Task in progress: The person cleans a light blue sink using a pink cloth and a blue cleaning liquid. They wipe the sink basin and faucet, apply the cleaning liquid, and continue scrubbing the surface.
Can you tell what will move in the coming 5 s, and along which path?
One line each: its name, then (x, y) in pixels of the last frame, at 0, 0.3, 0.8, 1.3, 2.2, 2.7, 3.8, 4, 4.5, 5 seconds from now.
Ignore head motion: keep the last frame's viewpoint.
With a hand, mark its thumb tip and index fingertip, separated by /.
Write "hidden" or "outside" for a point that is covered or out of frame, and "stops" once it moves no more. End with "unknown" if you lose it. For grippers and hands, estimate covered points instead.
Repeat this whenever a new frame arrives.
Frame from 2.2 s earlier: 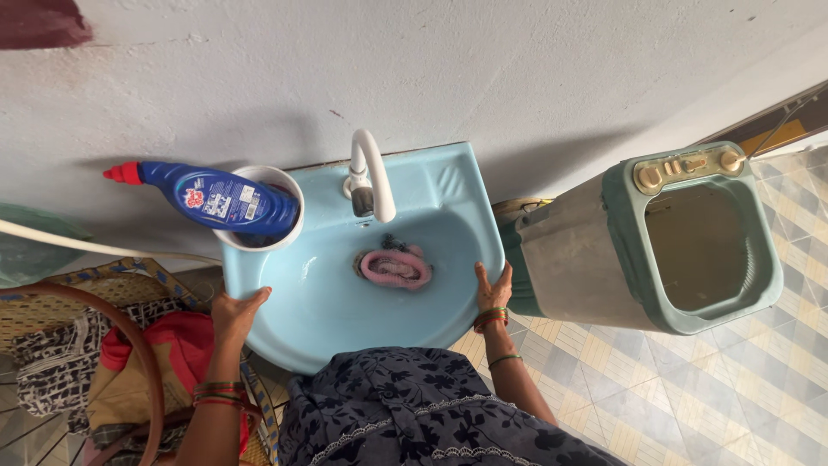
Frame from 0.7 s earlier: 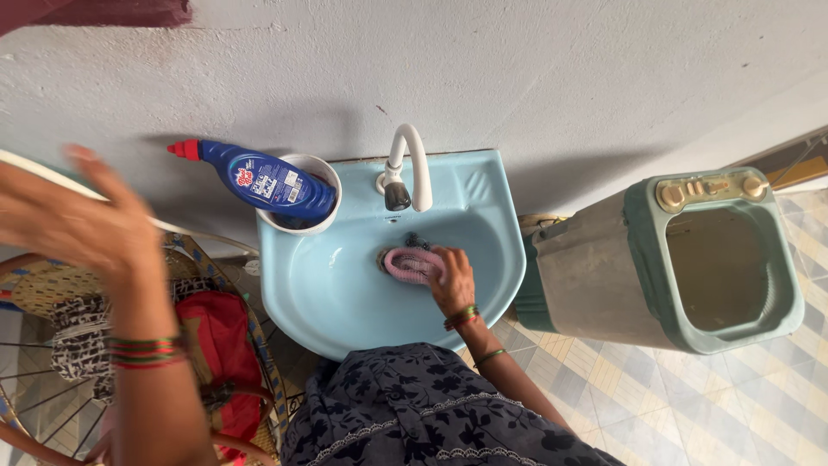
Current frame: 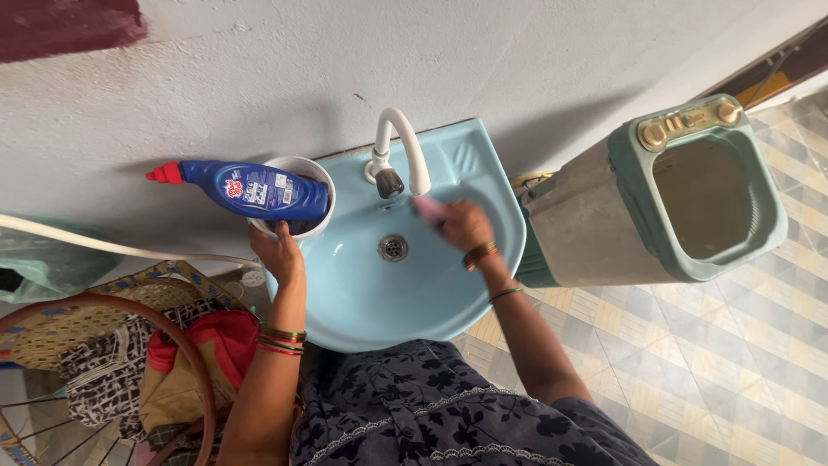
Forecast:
pink mesh cloth with steel scrubber: (431, 210) (456, 141) (447, 153) (429, 163) (435, 170) (420, 170) (440, 216) (445, 217) (467, 203) (444, 142)
left hand: (282, 223)/(255, 218) (282, 230)/(259, 220) (269, 226)/(251, 225) (267, 235)/(248, 232) (285, 244)/(273, 236) (289, 241)/(276, 234) (301, 304)/(297, 297) (304, 327)/(302, 319) (327, 364)/(327, 354) (276, 328)/(276, 314)
right hand: (443, 220)/(443, 213) (465, 156)/(463, 140) (456, 164)/(450, 150) (449, 169)/(435, 151) (420, 194)/(411, 182) (433, 185)/(426, 168) (451, 231)/(444, 208) (454, 233)/(448, 212) (472, 216)/(464, 197) (448, 166)/(445, 138)

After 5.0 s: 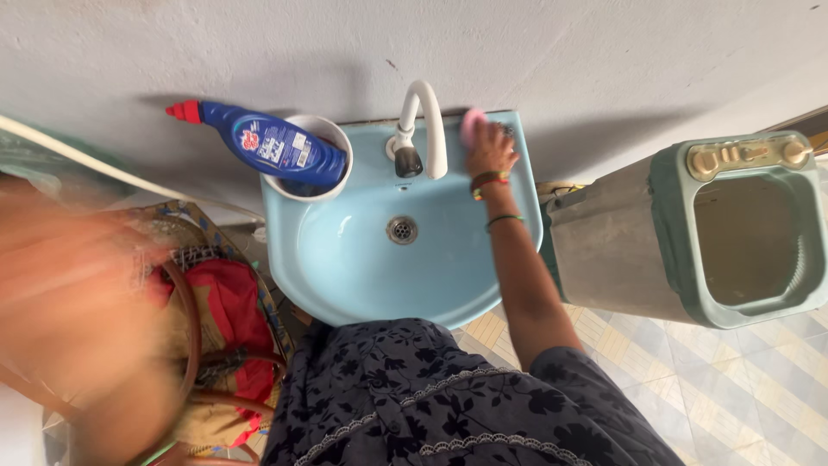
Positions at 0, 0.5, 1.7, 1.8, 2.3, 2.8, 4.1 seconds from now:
pink mesh cloth with steel scrubber: (475, 127) (494, 124) (436, 212) (433, 220) (366, 185) (358, 211) (390, 212)
blue cleaner bottle: (279, 146) (279, 146) (284, 142) (289, 139) (201, 175) (157, 217) (294, 141)
red bottle cap: (185, 111) (185, 111) (186, 106) (193, 102) (68, 126) (20, 181) (203, 97)
white plastic tub with packets: (309, 159) (309, 159) (309, 154) (315, 151) (229, 188) (190, 227) (320, 155)
left hand: (280, 273)/(281, 259) (325, 238)/(326, 228) (295, 182)/(268, 166) (303, 179)/(280, 158) (229, 236)/(214, 198) (210, 264)/(190, 237) (280, 204)/(281, 194)
right hand: (475, 151)/(478, 121) (496, 144)/(495, 127) (455, 223)/(434, 201) (450, 232)/(430, 211) (383, 201)/(366, 169) (356, 214)/(372, 211) (390, 200)/(391, 203)

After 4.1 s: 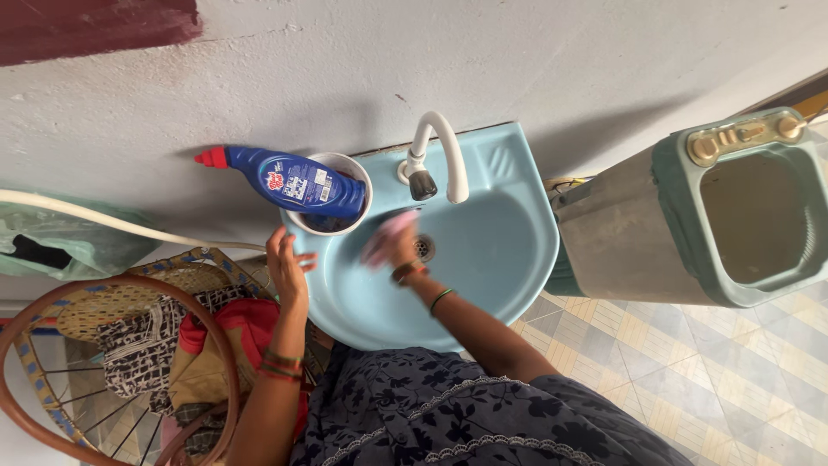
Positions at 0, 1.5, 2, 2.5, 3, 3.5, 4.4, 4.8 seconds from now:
pink mesh cloth with steel scrubber: (392, 233) (465, 235) (462, 217) (447, 201) (472, 182) (492, 126) (503, 233) (427, 322)
left hand: (283, 239)/(283, 228) (295, 263)/(278, 257) (294, 263)/(275, 254) (297, 264)/(278, 254) (308, 264)/(290, 250) (310, 263)/(297, 249) (309, 261)/(298, 250) (298, 262)/(290, 252)
right hand: (390, 222)/(392, 225) (466, 254)/(460, 243) (463, 232)/(461, 217) (468, 216)/(439, 199) (485, 197)/(471, 182) (501, 148)/(493, 126) (515, 253)/(498, 230) (443, 336)/(413, 317)

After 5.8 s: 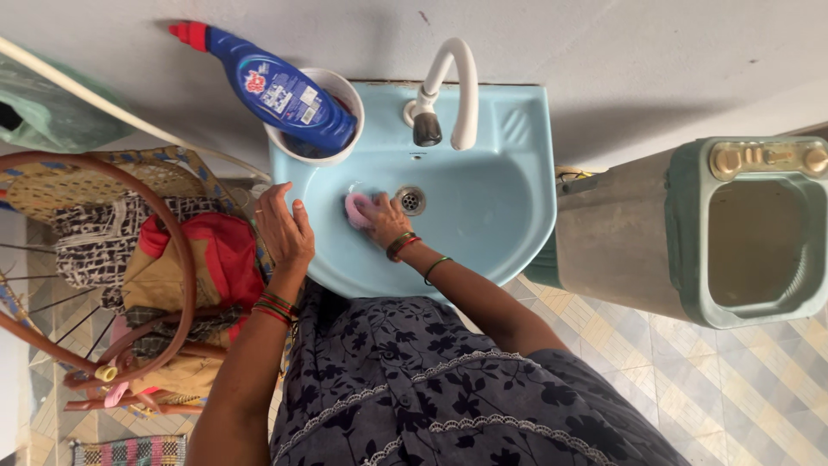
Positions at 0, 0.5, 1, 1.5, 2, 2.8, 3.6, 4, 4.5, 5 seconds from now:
pink mesh cloth with steel scrubber: (361, 210) (334, 208) (324, 219) (370, 258) (384, 232) (471, 191) (460, 194) (454, 203) (493, 114) (509, 121)
blue cleaner bottle: (287, 96) (287, 96) (287, 96) (287, 96) (287, 96) (287, 96) (287, 96) (289, 91) (336, 133) (435, 212)
red bottle cap: (190, 34) (190, 34) (190, 34) (190, 34) (190, 34) (190, 34) (190, 34) (193, 32) (254, 97) (398, 165)
left hand: (297, 198)/(289, 184) (296, 199)/(289, 184) (299, 197)/(291, 182) (311, 198)/(303, 184) (311, 198)/(304, 184) (309, 201)/(303, 188) (282, 120)/(242, 111) (272, 72)/(234, 69) (335, 155)/(280, 110) (432, 218)/(399, 167)
right hand: (360, 229)/(356, 200) (331, 227)/(331, 205) (330, 246)/(327, 221) (378, 275)/(363, 256) (385, 241)/(374, 228) (470, 206)/(470, 186) (479, 213)/(456, 197) (468, 211)/(459, 199) (505, 146)/(499, 113) (442, 247)/(444, 202)

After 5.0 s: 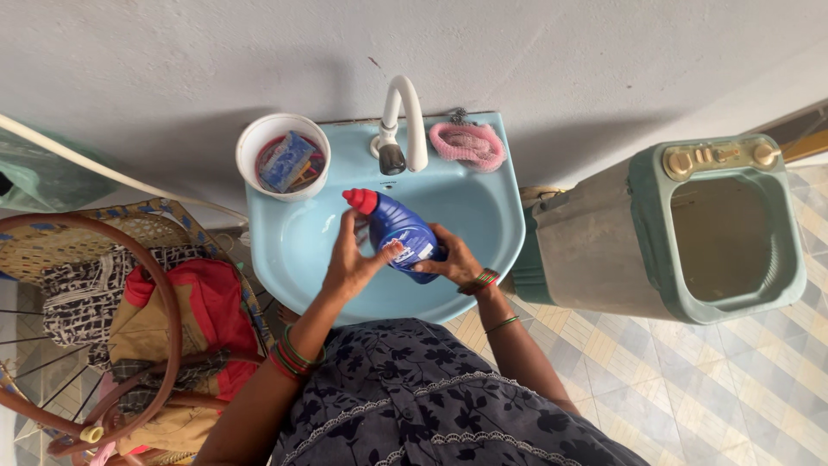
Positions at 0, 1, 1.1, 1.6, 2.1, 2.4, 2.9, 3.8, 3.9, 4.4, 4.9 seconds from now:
blue cleaner bottle: (404, 241) (450, 282) (449, 285) (437, 256) (459, 253) (446, 253) (423, 247) (438, 226) (438, 225) (439, 216) (423, 219)
red bottle cap: (361, 201) (386, 239) (387, 240) (346, 228) (329, 252) (337, 261) (333, 257) (325, 250) (318, 261) (314, 277) (318, 278)
left hand: (401, 247)/(366, 202) (398, 250)/(394, 228) (403, 245)/(394, 232) (342, 202)/(346, 233) (343, 253)/(332, 243) (337, 257)/(355, 248) (415, 272)/(408, 236) (352, 234)/(346, 223) (337, 245)/(335, 238) (331, 263)/(331, 262) (336, 265)/(334, 265)
right hand: (414, 274)/(414, 231) (475, 298)/(449, 274) (477, 295)/(442, 279) (457, 282)/(470, 240) (478, 281)/(484, 240) (474, 275)/(467, 231) (433, 270)/(426, 223) (424, 244)/(438, 218) (425, 239)/(439, 217) (429, 227)/(446, 208) (412, 232)/(424, 216)

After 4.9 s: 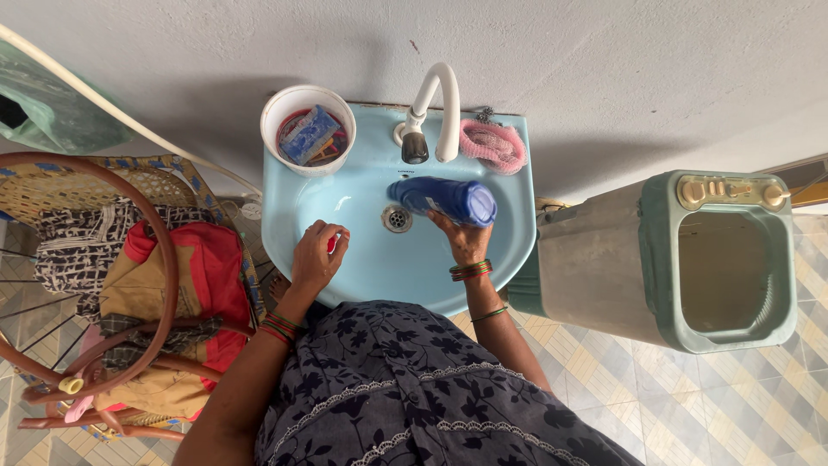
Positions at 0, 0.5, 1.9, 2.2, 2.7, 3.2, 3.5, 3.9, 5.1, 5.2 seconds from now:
blue cleaner bottle: (445, 201) (438, 203) (490, 224) (453, 226) (444, 216) (429, 206) (427, 218) (453, 227) (458, 235) (460, 235)
red bottle cap: (333, 243) (333, 243) (325, 232) (324, 235) (326, 230) (327, 230) (326, 231) (334, 230) (400, 219) (398, 219)
left hand: (347, 236)/(345, 236) (346, 237)/(345, 238) (335, 237)/(330, 214) (335, 232)/(326, 215) (336, 231)/(326, 216) (339, 234)/(332, 217) (338, 234)/(331, 217) (345, 232)/(340, 216) (386, 247)/(409, 221) (394, 251)/(400, 217)
right hand: (430, 213)/(444, 199) (426, 216)/(439, 202) (481, 236)/(508, 218) (438, 236)/(454, 220) (434, 228)/(450, 216) (414, 218)/(428, 205) (418, 233)/(436, 215) (443, 237)/(462, 221) (472, 239)/(459, 236) (475, 239)/(461, 236)

